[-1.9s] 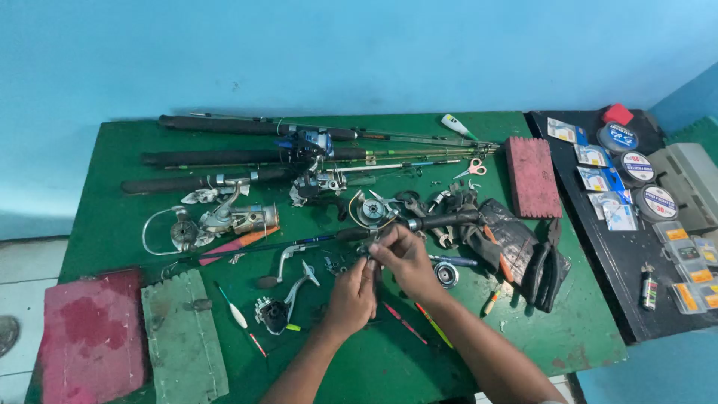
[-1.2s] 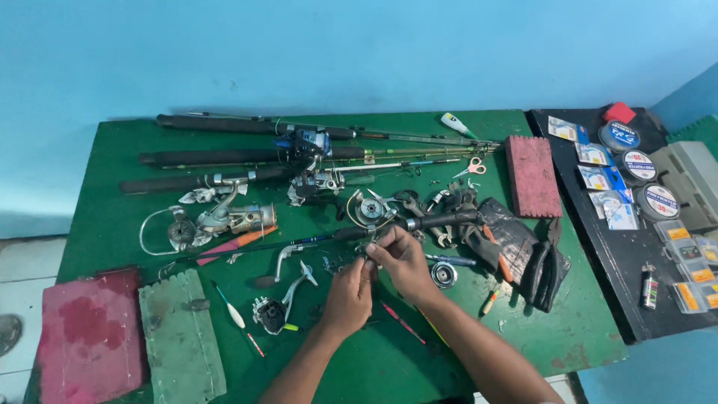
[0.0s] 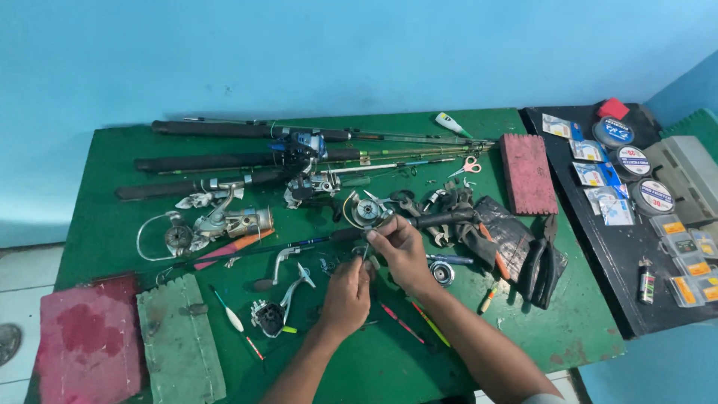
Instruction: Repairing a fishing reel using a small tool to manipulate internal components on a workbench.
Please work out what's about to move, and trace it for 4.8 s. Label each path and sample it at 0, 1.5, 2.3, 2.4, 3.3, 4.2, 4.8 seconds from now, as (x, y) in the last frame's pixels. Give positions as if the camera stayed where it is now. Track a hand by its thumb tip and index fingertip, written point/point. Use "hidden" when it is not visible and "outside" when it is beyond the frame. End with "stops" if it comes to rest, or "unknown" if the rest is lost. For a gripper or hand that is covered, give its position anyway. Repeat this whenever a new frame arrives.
right hand: (370, 234)/(381, 239) (370, 241)/(378, 243) (369, 237)/(379, 242) (365, 249)/(375, 253) (372, 233)/(381, 238) (366, 247)/(376, 251) (370, 241)/(379, 245)

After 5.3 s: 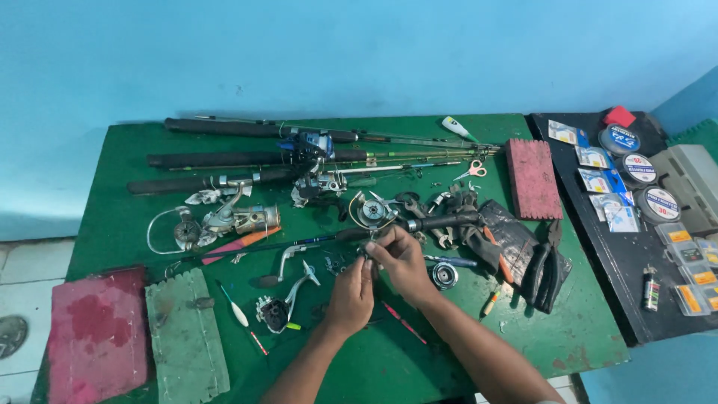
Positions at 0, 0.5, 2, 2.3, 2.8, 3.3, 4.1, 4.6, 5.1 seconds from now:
left hand: (370, 266)/(375, 271) (366, 259)/(373, 280) (362, 258)/(377, 267) (367, 260)/(376, 259) (363, 261)/(374, 255) (366, 264)/(373, 254) (366, 266)/(374, 269) (365, 265)/(374, 259) (365, 264)/(375, 258)
right hand: (368, 247)/(378, 251) (385, 224)/(390, 228) (379, 230)/(376, 228) (377, 231)/(379, 230) (367, 247)/(375, 250) (370, 236)/(379, 241) (374, 239)/(383, 246) (372, 243)/(381, 251) (368, 247)/(377, 255)

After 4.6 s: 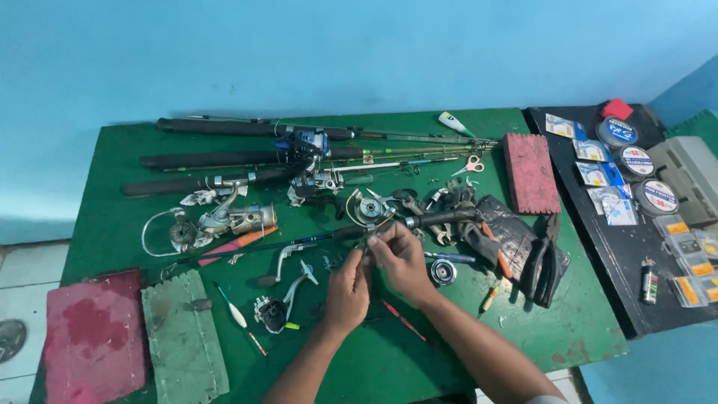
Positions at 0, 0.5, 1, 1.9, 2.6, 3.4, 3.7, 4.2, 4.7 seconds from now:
left hand: (364, 262)/(374, 256) (365, 261)/(374, 255) (359, 263)/(370, 253) (361, 259)/(373, 259) (366, 259)/(378, 269) (366, 261)/(377, 274) (366, 261)/(378, 269) (367, 261)/(378, 275) (362, 262)/(373, 255)

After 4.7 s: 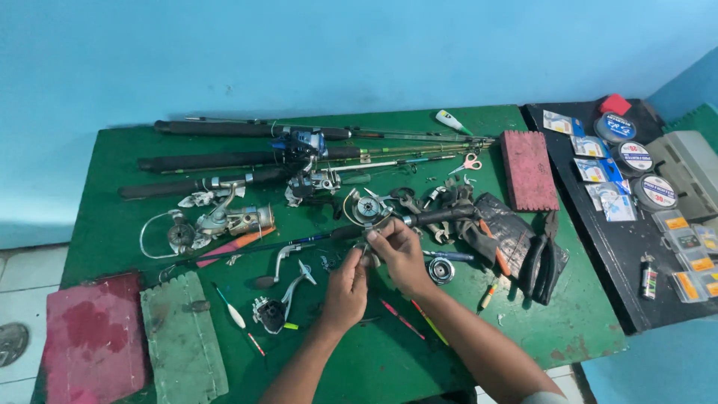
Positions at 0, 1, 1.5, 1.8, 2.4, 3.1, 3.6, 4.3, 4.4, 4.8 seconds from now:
thin metal reel shaft: (367, 245) (368, 245) (367, 246) (367, 246) (369, 243) (363, 239) (348, 245) (383, 239) (382, 237) (370, 230)
left hand: (361, 264)/(372, 256) (363, 263)/(375, 253) (363, 261)/(375, 261) (364, 263)/(377, 264) (366, 264)/(377, 271) (354, 248)/(370, 236) (357, 248)/(365, 226) (370, 263)/(379, 269) (369, 260)/(379, 263) (360, 253)/(373, 257)
right hand: (364, 232)/(373, 239) (368, 237)/(378, 242) (368, 233)/(376, 239) (372, 228)/(379, 236) (379, 222)/(385, 228) (380, 229)/(383, 234) (373, 236)/(375, 236) (399, 219)/(400, 218) (400, 218)/(400, 216) (366, 241)/(369, 240)

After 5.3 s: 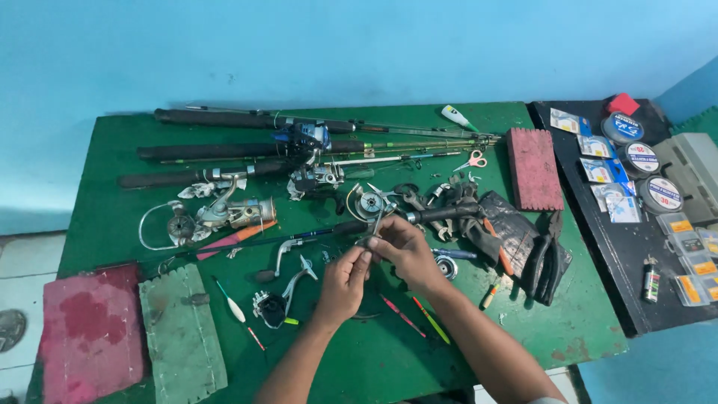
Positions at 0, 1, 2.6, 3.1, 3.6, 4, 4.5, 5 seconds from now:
thin metal reel shaft: (376, 227) (378, 235) (343, 240) (341, 236) (384, 222) (401, 218) (397, 224) (397, 217)
right hand: (370, 240)/(373, 232) (379, 230)/(376, 222) (343, 239)/(340, 230) (341, 231)/(335, 225) (381, 226)/(381, 207) (409, 213)/(407, 194) (413, 204)/(409, 202) (400, 217)/(402, 201)

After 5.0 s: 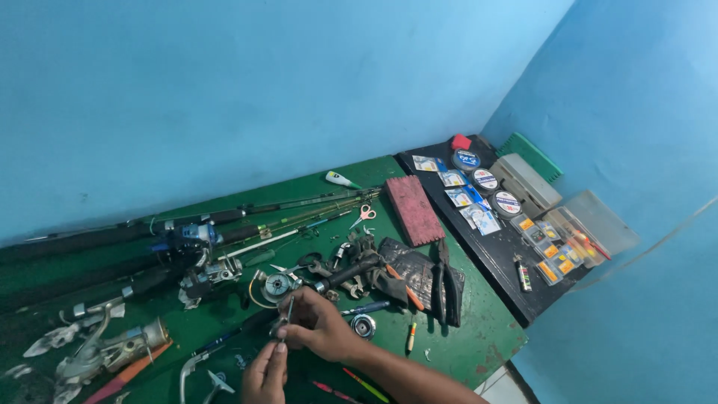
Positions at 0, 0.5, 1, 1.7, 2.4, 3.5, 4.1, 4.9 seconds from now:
thin metal reel shaft: (286, 321) (279, 334) (281, 333) (278, 333) (276, 332) (279, 340) (276, 332) (276, 330)
left hand: (283, 344)/(294, 336) (275, 353)/(289, 362) (276, 358)/(290, 350) (275, 361)/(287, 369) (274, 360)/(290, 366) (282, 363)/(287, 379) (278, 360)/(292, 358) (278, 360)/(291, 367)
right hand: (282, 329)/(281, 309) (279, 318)/(281, 324) (282, 311)/(279, 318) (270, 336)/(265, 323) (270, 337)/(260, 318) (275, 329)/(266, 307) (268, 345)/(258, 303) (267, 348)/(256, 311)

